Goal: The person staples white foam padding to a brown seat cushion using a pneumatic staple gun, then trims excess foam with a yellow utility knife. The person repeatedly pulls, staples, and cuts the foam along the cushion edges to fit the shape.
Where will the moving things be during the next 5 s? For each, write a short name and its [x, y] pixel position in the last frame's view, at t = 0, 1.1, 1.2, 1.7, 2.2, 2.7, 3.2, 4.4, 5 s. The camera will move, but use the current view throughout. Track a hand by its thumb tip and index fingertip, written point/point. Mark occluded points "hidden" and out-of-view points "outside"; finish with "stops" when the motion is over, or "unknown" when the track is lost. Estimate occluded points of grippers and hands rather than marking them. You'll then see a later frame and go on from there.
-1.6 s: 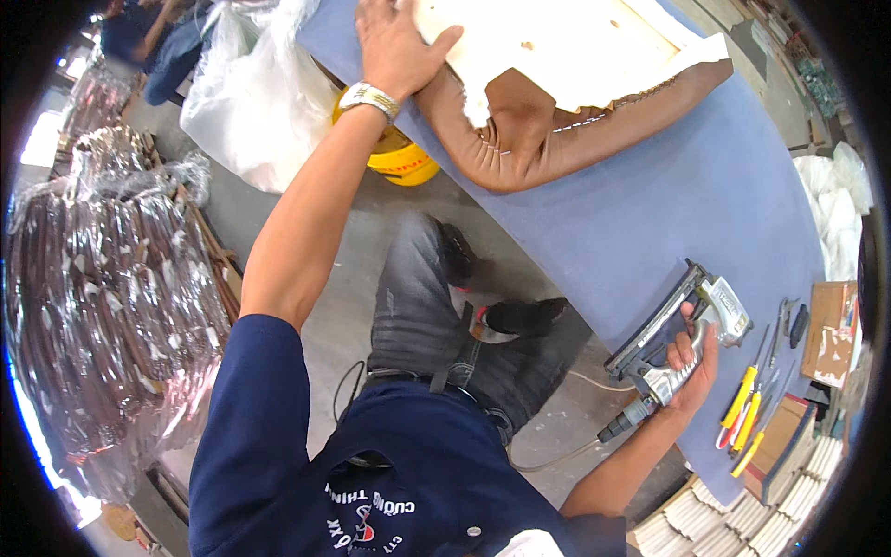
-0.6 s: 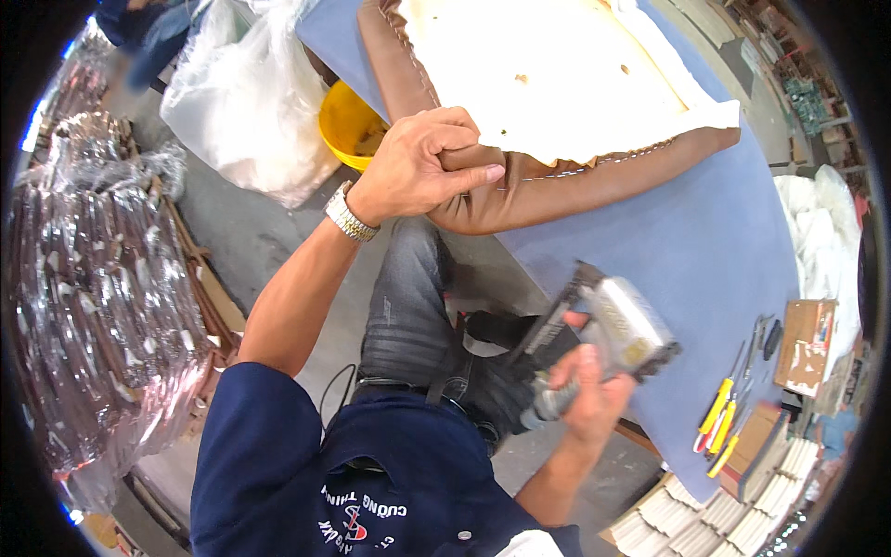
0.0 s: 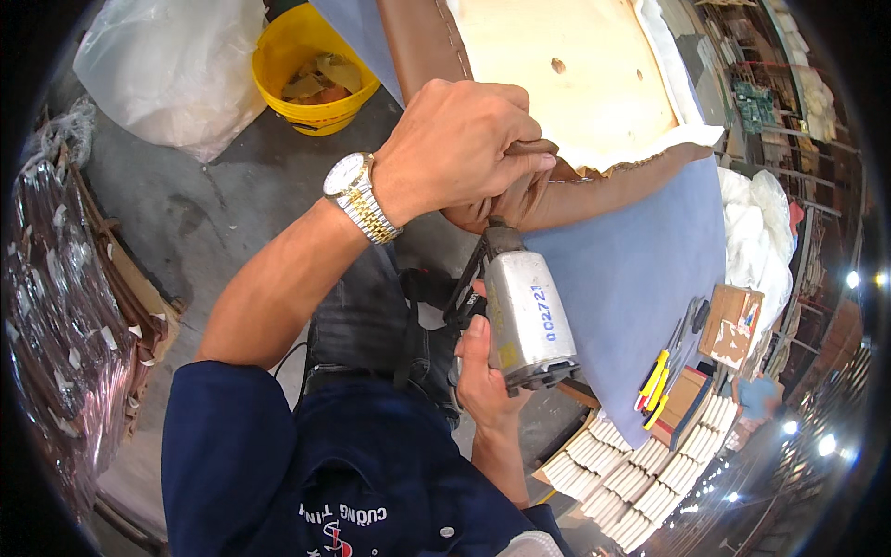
brown seat cushion with plywood base and white foam: [550, 77] [552, 83] [565, 74] [561, 71] [552, 72] [550, 81] [585, 86] [580, 122] [584, 115]
silver pneumatic staple gun: [518, 313] [544, 272] [535, 314] [524, 319] [534, 285] [556, 283] [654, 314] [646, 326] [646, 326]
yellow and blue handled screwdriver: [657, 370] [657, 370] [657, 370] [657, 370] [657, 370] [657, 370] [657, 370] [696, 368] [634, 322]
left hand: [543, 162]/[520, 144] [529, 163]/[490, 143] [533, 155]/[486, 122] [522, 163]/[481, 128] [540, 163]/[475, 149] [549, 176]/[495, 158] [598, 175]/[539, 156] [655, 256]/[616, 224] [658, 258]/[622, 221]
right hand: [469, 330]/[499, 296] [503, 293]/[512, 271] [503, 330]/[520, 297] [494, 338]/[521, 302] [486, 308]/[509, 283] [523, 298]/[532, 271] [638, 320]/[657, 310] [692, 364]/[704, 343] [627, 327]/[650, 310]

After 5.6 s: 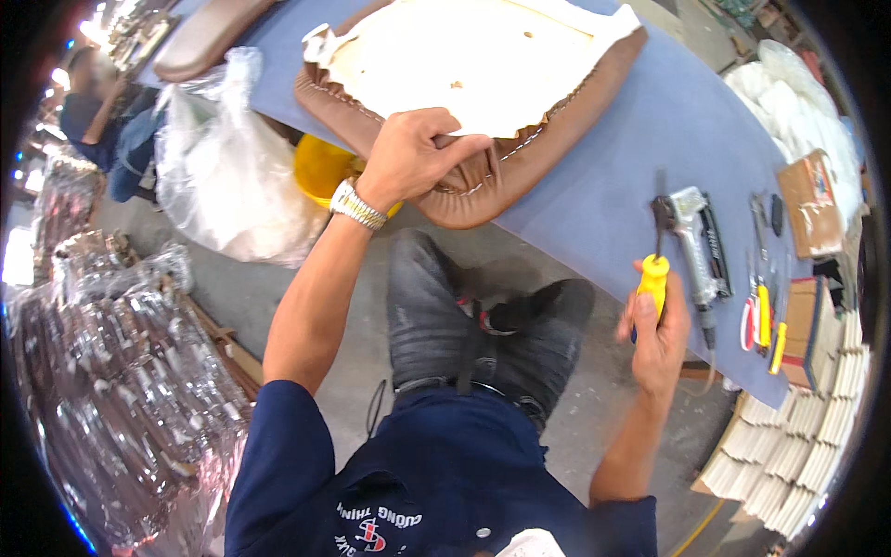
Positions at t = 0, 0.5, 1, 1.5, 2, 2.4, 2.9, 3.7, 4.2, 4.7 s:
brown seat cushion with plywood base and white foam: [466, 81] [451, 87] [442, 90] [443, 101] [447, 83] [454, 75] [457, 69] [457, 69] [454, 73] [445, 80]
silver pneumatic staple gun: [693, 244] [693, 244] [693, 244] [693, 244] [693, 244] [693, 244] [693, 244] [693, 244] [687, 220] [590, 262]
yellow and blue handled screwdriver: [653, 278] [533, 230] [520, 210] [514, 262] [491, 258] [478, 265] [444, 278] [745, 286] [736, 270] [736, 270]
left hand: [490, 141]/[455, 142] [445, 157]/[422, 146] [438, 160]/[424, 146] [441, 170]/[429, 154] [422, 156]/[414, 140] [417, 155]/[417, 142] [325, 191]/[346, 168] [317, 156]/[294, 152] [453, 152]/[426, 150] [453, 151]/[432, 150]
right hand: [637, 289]/[635, 265] [561, 273]/[531, 222] [556, 259]/[521, 204] [521, 279]/[517, 248] [506, 261]/[484, 238] [503, 265]/[474, 240] [468, 292]/[448, 254] [732, 302]/[743, 281] [681, 241]/[702, 205] [580, 292]/[593, 262]

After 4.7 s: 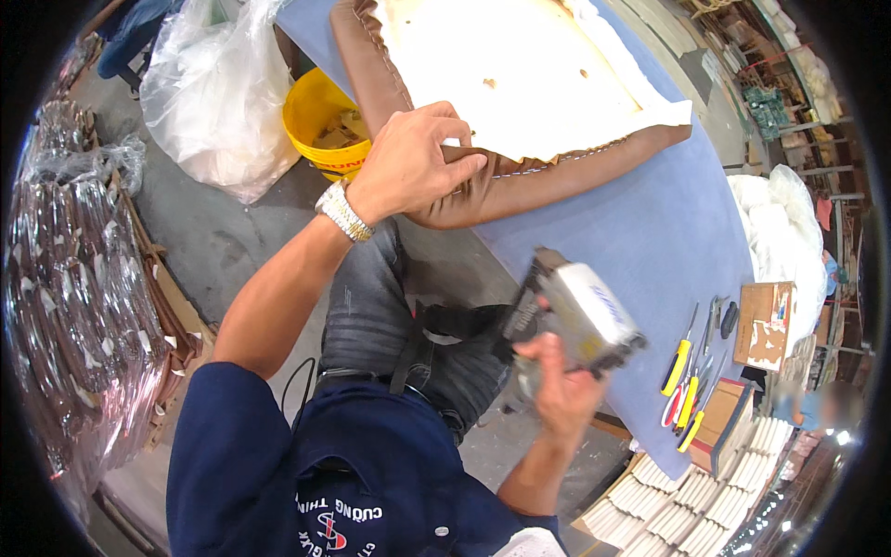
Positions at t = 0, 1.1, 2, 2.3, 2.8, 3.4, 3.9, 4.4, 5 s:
brown seat cushion with plywood base and white foam: [498, 84] [490, 104] [501, 98] [500, 94] [497, 97] [494, 92] [495, 94] [509, 99] [500, 82]
silver pneumatic staple gun: [571, 320] [524, 316] [527, 282] [530, 295] [521, 265] [528, 238] [539, 245] [533, 217] [691, 279]
left hand: [480, 159]/[457, 149] [475, 163]/[458, 161] [469, 157]/[454, 143] [484, 162]/[456, 155] [477, 155]/[453, 159] [477, 155]/[455, 158] [480, 158]/[458, 160] [470, 143]/[455, 143] [419, 201]/[420, 180]
right hand: [548, 342]/[567, 316] [472, 344]/[509, 300] [487, 310]/[504, 287] [491, 318]/[510, 295] [480, 300]/[503, 272] [508, 279]/[522, 256] [516, 276]/[530, 256] [520, 248]/[534, 229] [684, 273]/[706, 259]

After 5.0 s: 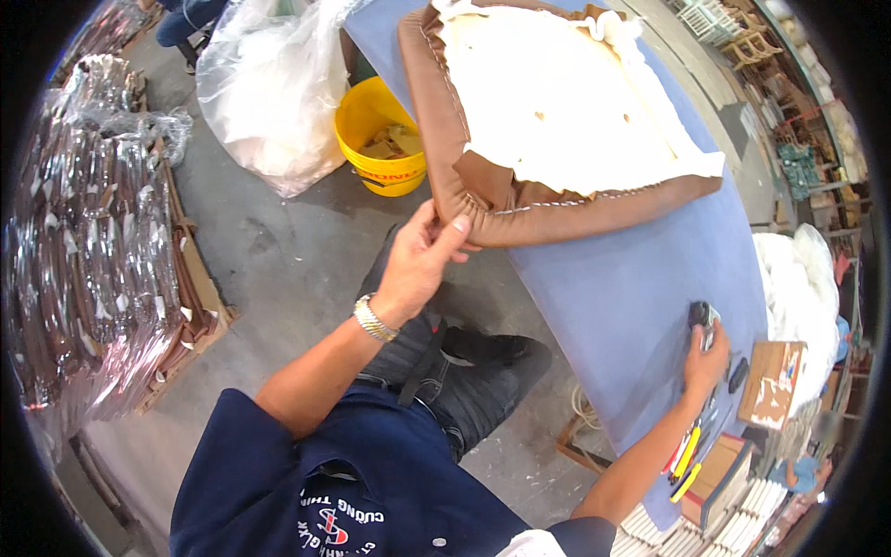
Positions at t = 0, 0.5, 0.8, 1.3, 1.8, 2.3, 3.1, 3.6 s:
brown seat cushion with plywood base and white foam: [550, 118] [548, 112] [570, 77] [739, 97] [763, 134] [632, 157] [651, 194] [730, 138]
silver pneumatic staple gun: [704, 329] [700, 352] stops
left hand: [462, 220]/[463, 200] [476, 224]/[450, 182] [538, 127]/[434, 43] unknown
right hand: [699, 323]/[721, 311] [689, 165]/[690, 173] [681, 195]/[679, 210] [646, 257]/[646, 267] [647, 260]/[649, 271] [616, 332]/[641, 325] [665, 338]/[671, 316] [608, 168]/[650, 49]

